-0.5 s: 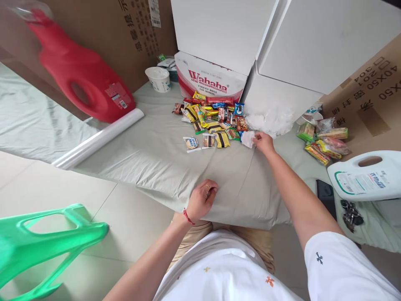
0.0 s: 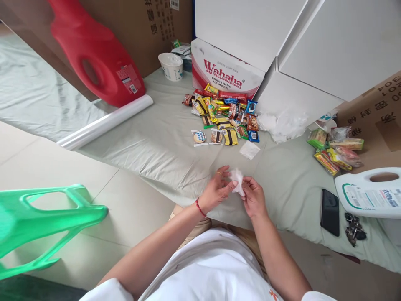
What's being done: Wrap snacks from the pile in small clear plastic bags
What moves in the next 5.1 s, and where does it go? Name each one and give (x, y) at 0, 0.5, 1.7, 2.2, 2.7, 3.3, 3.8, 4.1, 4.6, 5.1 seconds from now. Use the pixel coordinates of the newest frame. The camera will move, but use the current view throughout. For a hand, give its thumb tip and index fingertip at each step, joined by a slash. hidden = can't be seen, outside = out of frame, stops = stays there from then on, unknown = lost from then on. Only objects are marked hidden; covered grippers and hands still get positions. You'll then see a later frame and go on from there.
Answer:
clear plastic wrap: (237, 181) (233, 182) (231, 178) (234, 183) (229, 185) (237, 188) (255, 194) (249, 188) (249, 189) (244, 181)
left hand: (237, 181)/(229, 167) (233, 182)/(226, 185) (224, 177)/(221, 186) (214, 176)/(211, 173) (225, 178)/(221, 180) (231, 186)/(225, 185) (231, 185)/(224, 189) (239, 185)/(233, 196) (239, 187)/(233, 194) (237, 188)/(228, 174)
right hand: (242, 179)/(243, 182) (229, 195)/(233, 177) (229, 185)/(229, 180) (238, 187)/(235, 186) (238, 193)/(235, 193) (230, 189)/(230, 192) (239, 196)/(238, 195) (241, 197)/(240, 196) (247, 191)/(247, 191) (255, 192)/(254, 194)

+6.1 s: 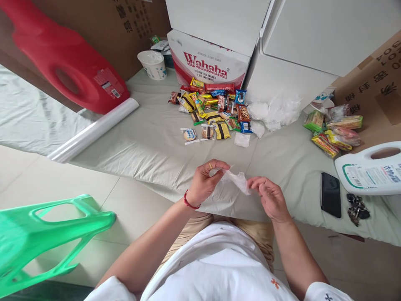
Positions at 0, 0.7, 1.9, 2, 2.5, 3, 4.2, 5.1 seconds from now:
clear plastic wrap: (235, 181) (230, 167) (239, 177) (239, 177) (226, 172) (227, 183) (211, 177) (224, 161)
left hand: (227, 170)/(229, 170) (222, 167)/(229, 165) (230, 164)/(227, 172) (231, 165)/(228, 172) (212, 152)/(209, 159) (218, 155)/(216, 160) (195, 153)/(197, 161) (202, 141)/(197, 133)
right hand: (261, 187)/(252, 191) (235, 181)/(236, 183) (245, 189)/(253, 175) (247, 180)/(255, 159) (248, 191)/(241, 188) (233, 219)/(229, 218) (244, 163)/(248, 165) (244, 166)/(235, 158)

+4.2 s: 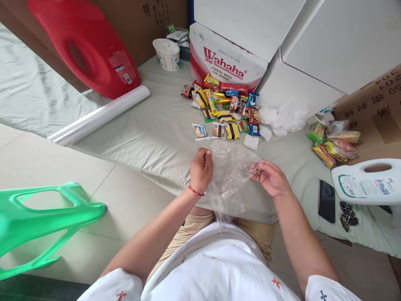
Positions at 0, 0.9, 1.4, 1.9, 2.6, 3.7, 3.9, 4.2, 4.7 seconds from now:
clear plastic wrap: (228, 176) (235, 161) (237, 170) (239, 173) (244, 175) (234, 179) stops
yellow and brown snack packets: (227, 130) (227, 130) (227, 130) (227, 130) (227, 130) (217, 127) (216, 127) (230, 132) (231, 167)
left hand: (210, 150)/(210, 159) (216, 139)/(211, 131) (217, 175)/(222, 165) (213, 178)/(219, 170) (226, 166)/(227, 157) (226, 169)/(227, 157) (226, 170)/(227, 156) (226, 169)/(227, 156) (221, 163)/(223, 150)
right hand: (258, 165)/(260, 167) (253, 168)/(246, 159) (258, 176)/(255, 177) (282, 176)/(277, 177) (201, 222)/(198, 198) (211, 130)/(225, 125) (213, 133)/(221, 125) (227, 142)/(227, 127) (238, 174)/(227, 158)

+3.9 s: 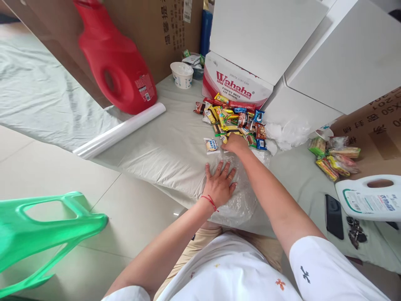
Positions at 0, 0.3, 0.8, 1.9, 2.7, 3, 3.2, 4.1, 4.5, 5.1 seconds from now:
yellow and brown snack packets: (226, 140) (241, 147) (241, 181) (252, 175) (240, 182) stops
white and blue snack packet: (212, 145) (212, 145) (212, 145) (212, 145) (212, 145) (212, 145) (210, 143) (242, 181) stops
left hand: (237, 183)/(237, 169) (237, 183)/(237, 169) (233, 176)/(234, 163) (232, 176)/(232, 164) (231, 174)/(231, 164) (231, 174)/(231, 164) (231, 174)/(231, 164) (229, 172)/(228, 164) (220, 165)/(213, 152) (220, 170)/(223, 173)
right hand: (223, 147)/(231, 138) (238, 156)/(238, 141) (248, 187)/(238, 172) (255, 181)/(248, 170) (243, 193)/(236, 174) (230, 159)/(230, 154) (205, 148)/(216, 141) (246, 190)/(238, 174) (244, 161)/(242, 148) (254, 172)/(252, 175)

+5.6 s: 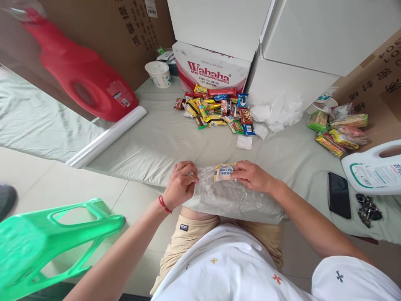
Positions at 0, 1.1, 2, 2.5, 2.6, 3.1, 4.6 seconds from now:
clear plastic wrap: (224, 187) (229, 183) (215, 180) (213, 175) (220, 175) (240, 176) (218, 165)
yellow and brown snack packets: (223, 171) (234, 171) (219, 170) (216, 171) (219, 172) (231, 175) hidden
left hand: (192, 180)/(199, 185) (222, 177)/(233, 179) (215, 184)/(211, 172) (198, 170)/(200, 163) (217, 177)/(224, 168) (225, 172)/(229, 164) (220, 175)/(226, 164)
right hand: (236, 177)/(230, 179) (243, 192)/(235, 191) (226, 163)/(223, 165) (226, 164)/(222, 167) (226, 165)/(222, 167) (251, 152)/(250, 151) (217, 175)/(212, 166)

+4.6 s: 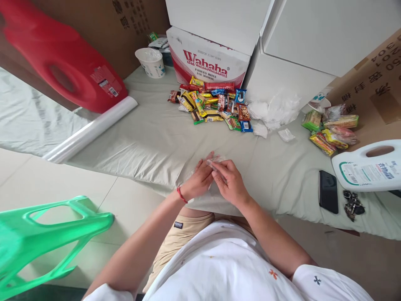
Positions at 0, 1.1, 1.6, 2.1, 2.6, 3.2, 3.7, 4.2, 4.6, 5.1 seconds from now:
clear plastic wrap: (215, 162) (211, 173) (213, 165) (216, 166) (214, 173) (218, 168) (221, 167) (229, 171) (230, 167) (264, 167)
yellow and brown snack packets: hidden hidden hidden hidden hidden hidden (221, 160) (229, 163) (230, 161) (263, 170)
white and blue snack packet: hidden (213, 172) (213, 165) (216, 167) (214, 173) (217, 169) (220, 169) (228, 172) (231, 170) (264, 167)
left hand: (217, 173)/(223, 161) (204, 169)/(198, 171) (209, 164)/(206, 153) (216, 158)/(218, 151) (213, 160)/(216, 159) (215, 159)/(210, 166) (214, 155)/(220, 155) (234, 169)/(229, 162) (230, 162)/(227, 161) (218, 171)/(214, 163)
right hand: (214, 173)/(209, 163) (209, 187)/(203, 162) (211, 173)/(212, 146) (211, 176)/(224, 143) (219, 165)/(209, 159) (226, 177)/(211, 170) (227, 164)/(223, 161) (237, 166)/(231, 164) (237, 169)/(233, 161) (267, 165)/(270, 160)

